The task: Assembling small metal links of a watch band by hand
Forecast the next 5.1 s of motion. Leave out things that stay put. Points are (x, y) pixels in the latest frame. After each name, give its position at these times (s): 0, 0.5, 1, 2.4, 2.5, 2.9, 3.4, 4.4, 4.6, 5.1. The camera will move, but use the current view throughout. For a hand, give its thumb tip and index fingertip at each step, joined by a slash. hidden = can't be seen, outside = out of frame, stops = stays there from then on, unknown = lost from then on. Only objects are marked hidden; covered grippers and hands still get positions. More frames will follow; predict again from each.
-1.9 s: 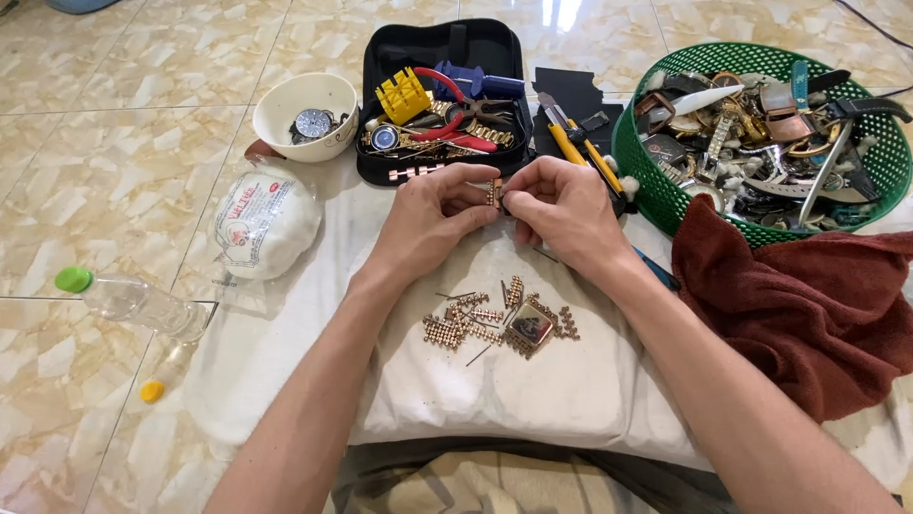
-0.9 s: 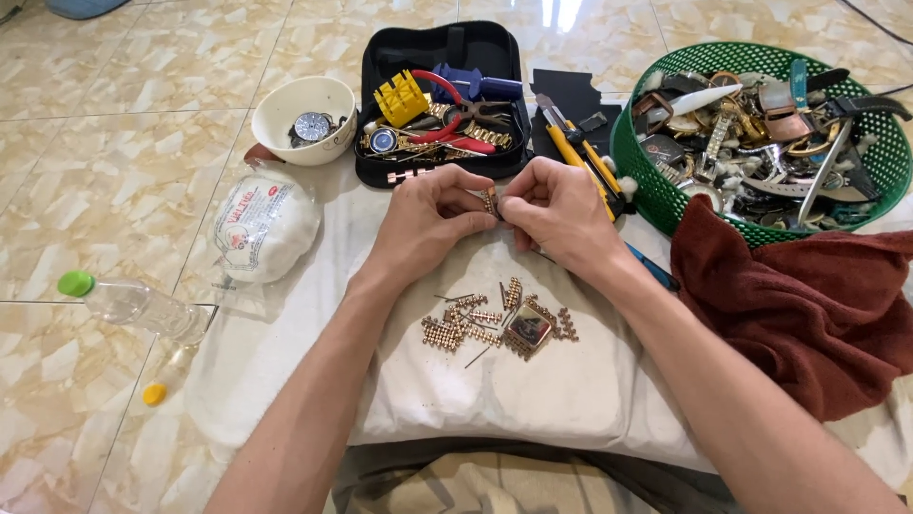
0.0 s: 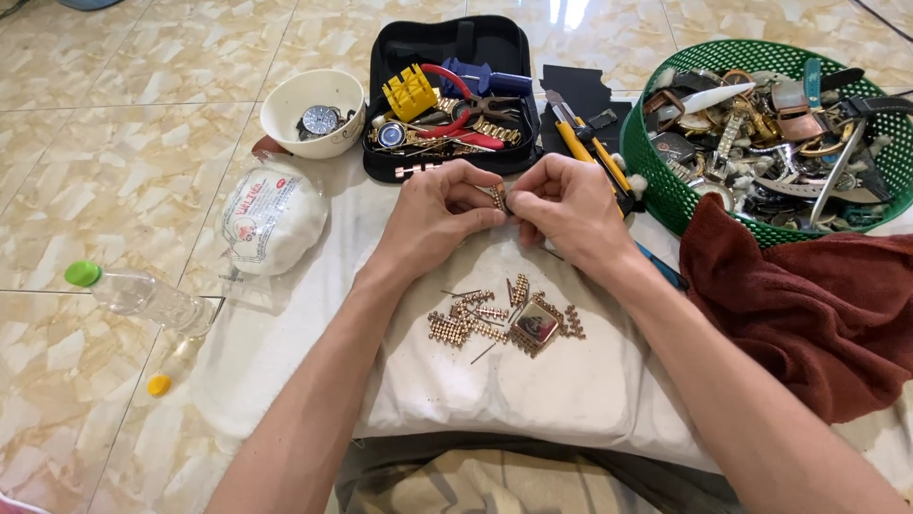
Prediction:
right hand: (520, 205)/(514, 198) (522, 203)/(515, 193) (520, 206)/(515, 195) (513, 210)/(511, 198) (517, 202)/(513, 192) (519, 208)/(533, 194) (522, 204)/(537, 201) stops

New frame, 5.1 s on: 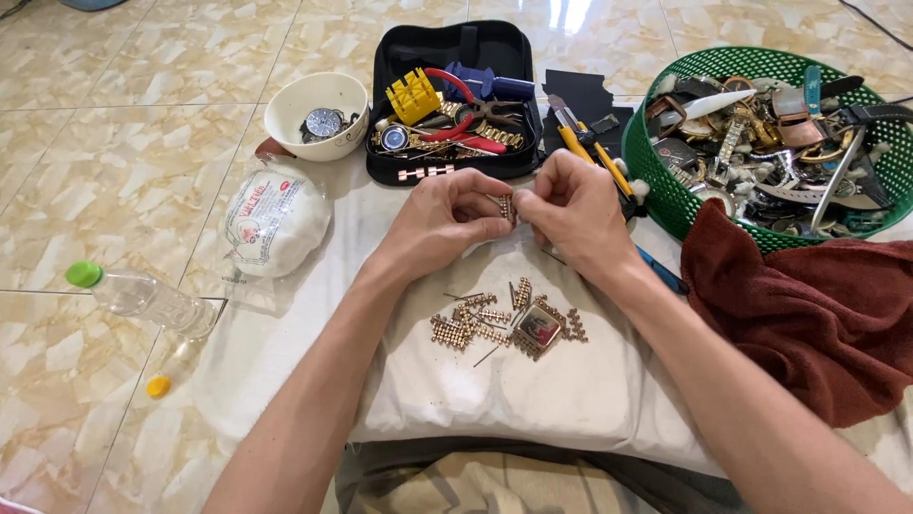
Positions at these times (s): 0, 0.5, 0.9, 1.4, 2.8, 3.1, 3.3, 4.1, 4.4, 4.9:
left hand: (508, 236)/(510, 196) (509, 229)/(507, 189) (510, 231)/(508, 191) (507, 233)/(512, 193) (508, 230)/(508, 191) (508, 228)/(509, 188) (507, 229)/(508, 188) (508, 218)/(509, 177) stops
right hand: (524, 202)/(537, 205) (523, 203)/(518, 194) (525, 199)/(521, 194) (524, 204)/(517, 198) (525, 204)/(518, 197) (523, 202)/(516, 196) (524, 202)/(517, 198) (524, 201)/(515, 193) (525, 201)/(517, 194) (528, 194)/(522, 186)

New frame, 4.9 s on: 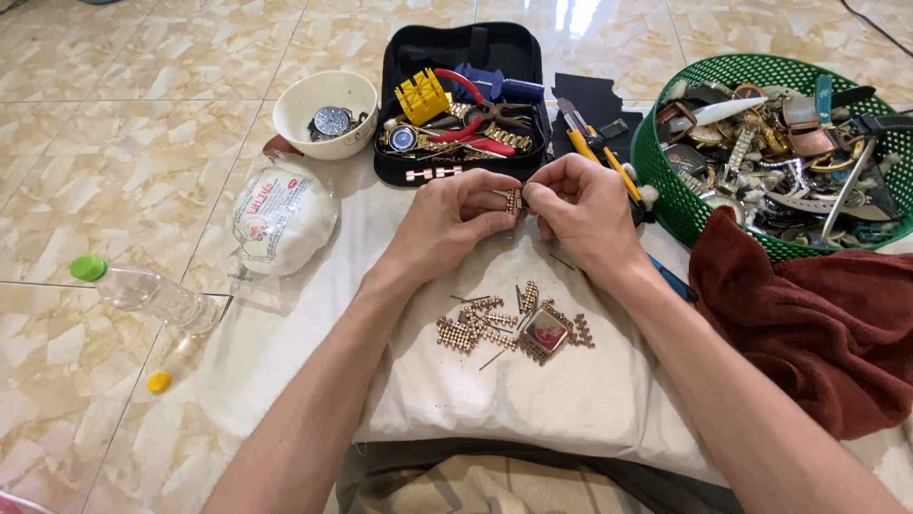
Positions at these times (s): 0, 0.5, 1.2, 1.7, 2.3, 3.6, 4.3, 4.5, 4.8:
left hand: (512, 223)/(518, 185) (511, 222)/(519, 184) (510, 220)/(521, 180) (504, 205)/(526, 174) stops

